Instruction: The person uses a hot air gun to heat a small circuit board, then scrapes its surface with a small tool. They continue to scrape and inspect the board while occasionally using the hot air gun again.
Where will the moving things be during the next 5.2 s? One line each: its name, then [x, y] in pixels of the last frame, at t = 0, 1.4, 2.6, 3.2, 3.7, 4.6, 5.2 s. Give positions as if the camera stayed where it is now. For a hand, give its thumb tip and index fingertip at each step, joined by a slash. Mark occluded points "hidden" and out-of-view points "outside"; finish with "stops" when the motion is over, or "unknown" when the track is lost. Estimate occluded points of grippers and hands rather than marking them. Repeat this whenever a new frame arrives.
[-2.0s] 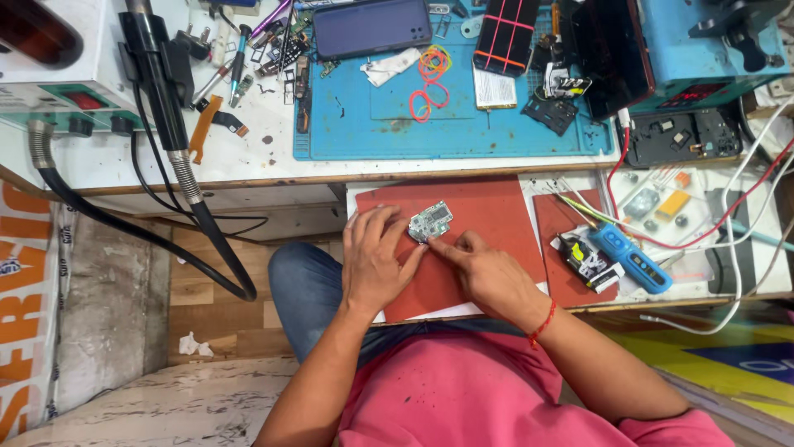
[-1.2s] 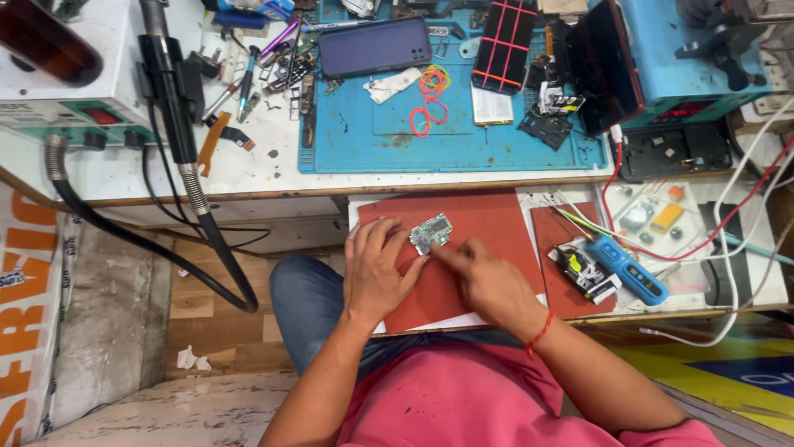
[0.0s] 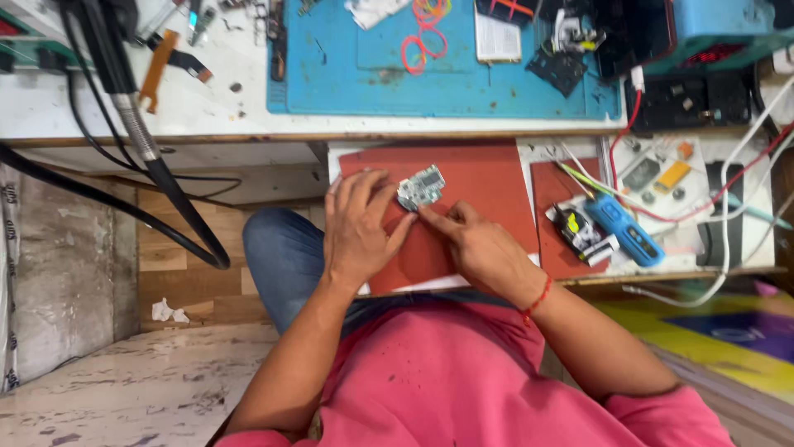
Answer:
right hand: [446, 231]/[417, 199] [452, 223]/[418, 189] [449, 223]/[425, 194] [464, 212]/[440, 176] [466, 223]/[439, 185] [472, 209]/[447, 172] [472, 210]/[448, 177]

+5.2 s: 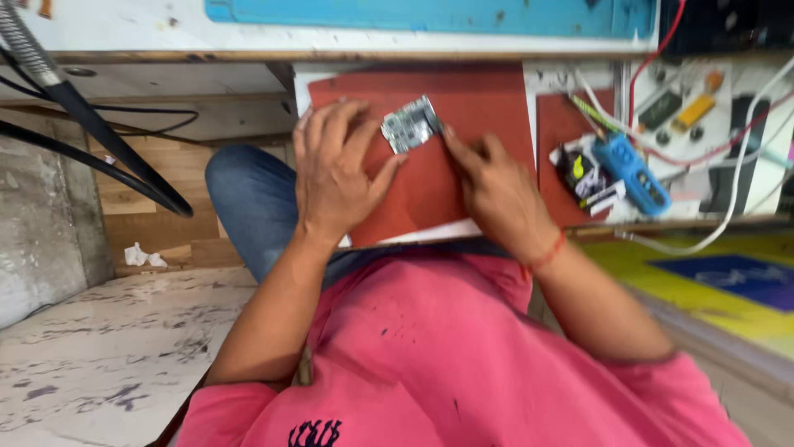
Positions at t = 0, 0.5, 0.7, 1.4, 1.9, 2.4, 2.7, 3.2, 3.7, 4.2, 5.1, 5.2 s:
purple and teal toothbrush: [434, 122] [426, 103] [438, 136] [425, 112] [420, 116] [416, 111] hidden hidden hidden [408, 149] [397, 121] [406, 151]
right hand: [468, 167]/[444, 127] [460, 159]/[441, 122] [463, 162]/[447, 128] [462, 163]/[435, 127] [458, 165]/[433, 132] [457, 162]/[432, 130] [455, 185]/[418, 150] [447, 184]/[415, 153] [455, 187]/[418, 151] [456, 186]/[420, 152] [449, 178]/[418, 140] [449, 185]/[412, 143]

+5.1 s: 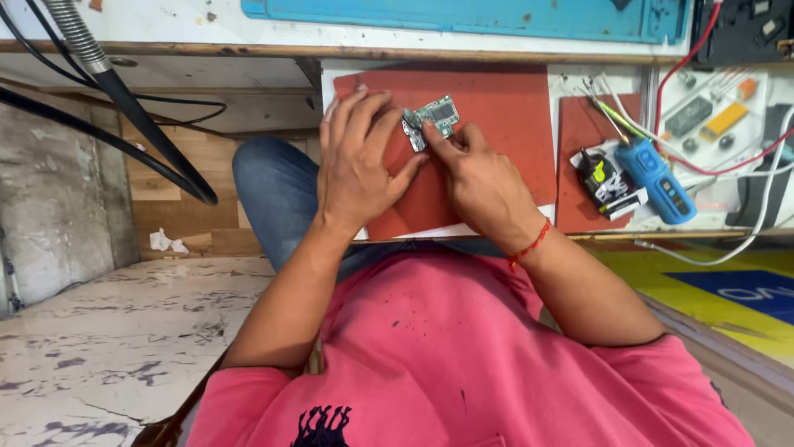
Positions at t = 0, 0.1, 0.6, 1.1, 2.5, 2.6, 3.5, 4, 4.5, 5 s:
small green circuit board: [432, 120] [428, 128] [429, 129] [426, 131] [429, 132] [421, 134] [429, 134] [429, 134] [430, 134] [426, 128]
purple and teal toothbrush: [413, 120] [420, 151] [420, 145] hidden [414, 145] [435, 112] hidden hidden hidden [409, 141]
right hand: [461, 179]/[432, 140] [462, 185]/[427, 142] [470, 186]/[438, 150] [472, 180]/[436, 145] [459, 179]/[424, 144] [471, 163]/[448, 127] [456, 185]/[425, 146] stops

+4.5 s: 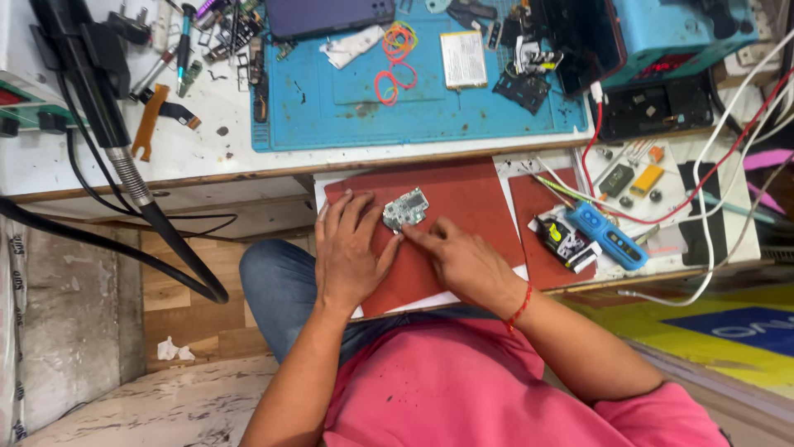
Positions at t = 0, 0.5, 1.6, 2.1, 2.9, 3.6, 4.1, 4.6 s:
small green circuit board: [406, 209] [399, 206] [393, 211] [397, 214] [397, 219] [385, 212] stops
purple and teal toothbrush: hidden [389, 217] [410, 184] [388, 204] hidden hidden hidden hidden
right hand: [439, 250]/[405, 221] [434, 247]/[403, 221] [444, 224]/[425, 198] [418, 242]/[398, 207] [437, 239]/[411, 212] [438, 227]/[407, 200] [430, 227]/[399, 200] [439, 235]/[407, 211]

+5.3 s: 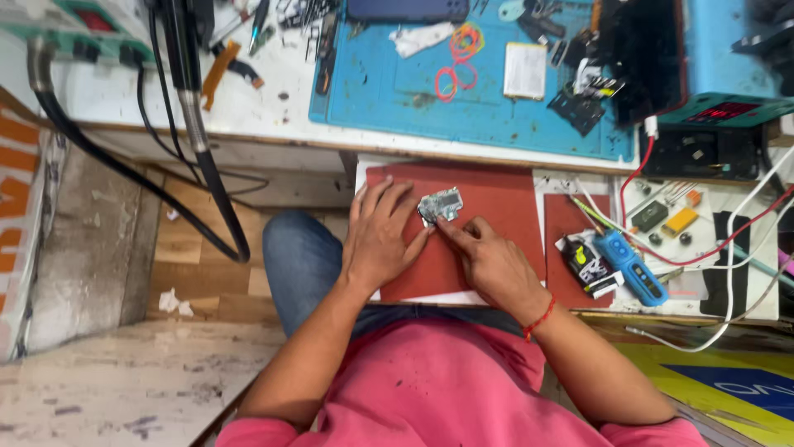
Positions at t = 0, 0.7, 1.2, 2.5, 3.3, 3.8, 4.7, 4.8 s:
small green circuit board: [440, 206] [444, 206] [440, 210] [444, 224] stops
purple and teal toothbrush: [428, 212] [434, 211] [429, 218] [532, 244] stops
black hot air gun with hose: [182, 43] hidden hidden [386, 193] [376, 258] [382, 269] [386, 269] [381, 264]
left hand: [426, 234]/[414, 198] [430, 232]/[419, 198] [426, 231]/[414, 196] [362, 209]/[350, 176] [402, 250]/[397, 231] [414, 255]/[401, 230] [422, 256]/[409, 233] [416, 250]/[404, 225]
right hand: [463, 245]/[442, 219] [474, 243]/[445, 215] [469, 249]/[440, 219] [467, 244]/[489, 208] [446, 237]/[479, 192] [461, 241]/[469, 207] stops

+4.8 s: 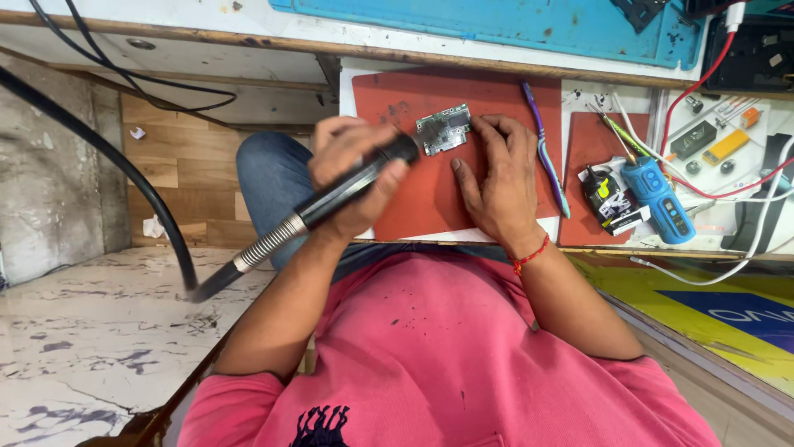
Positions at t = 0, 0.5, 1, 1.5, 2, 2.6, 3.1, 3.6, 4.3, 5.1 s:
left hand: [406, 166]/[392, 135] [415, 186]/[407, 153] [411, 179]/[398, 146] [395, 159]/[382, 132] [413, 178]/[399, 148] [412, 178]/[401, 149] [412, 179]/[401, 150] [398, 161]/[390, 137] [396, 166]/[381, 141] [405, 183]/[390, 155]
right hand: [454, 158]/[470, 108] [449, 158]/[467, 109] [443, 151]/[456, 83] [460, 141]/[457, 92] [465, 130]/[463, 90] [465, 128]/[462, 88] [466, 127]/[464, 87] [466, 126]/[463, 87] [466, 139]/[460, 104] [462, 133]/[461, 98]

